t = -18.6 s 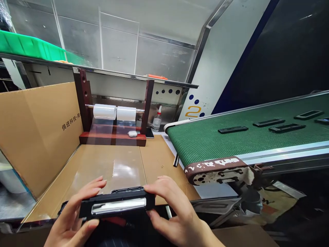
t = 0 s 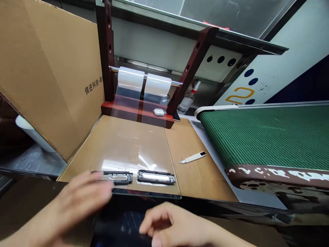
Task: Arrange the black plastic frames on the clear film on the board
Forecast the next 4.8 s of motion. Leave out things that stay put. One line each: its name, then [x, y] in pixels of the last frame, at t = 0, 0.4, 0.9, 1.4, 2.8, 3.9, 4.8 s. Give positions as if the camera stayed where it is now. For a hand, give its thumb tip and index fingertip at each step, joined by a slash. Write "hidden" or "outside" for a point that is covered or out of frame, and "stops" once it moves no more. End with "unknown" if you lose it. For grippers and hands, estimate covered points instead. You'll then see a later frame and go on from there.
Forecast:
black plastic frame: hidden [120, 156] [114, 160] [115, 160] [116, 160] [121, 154] [120, 156]
left hand: [86, 205]/[94, 160] [101, 132]/[111, 142] [104, 136]/[114, 145] [99, 135]/[108, 139] [110, 141]/[106, 147] [108, 136]/[105, 143] [114, 137]/[113, 142]
right hand: outside/[142, 232] [134, 163]/[132, 151] [127, 165]/[125, 154] [129, 165]/[128, 151] [126, 164]/[126, 157] [132, 158]/[131, 151] [131, 160]/[131, 153]

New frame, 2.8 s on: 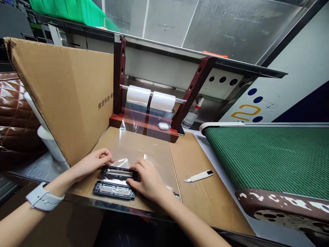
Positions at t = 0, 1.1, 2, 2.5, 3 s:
black plastic frame: [119, 174] [125, 168] [124, 169] [122, 168] [121, 169]
left hand: [116, 154]/[111, 159] [114, 149]/[110, 155] [119, 150]/[118, 155] [120, 149]/[118, 154] [112, 136]/[113, 131]
right hand: [129, 179]/[130, 171] [136, 173]/[135, 165] [134, 175]/[135, 167] stops

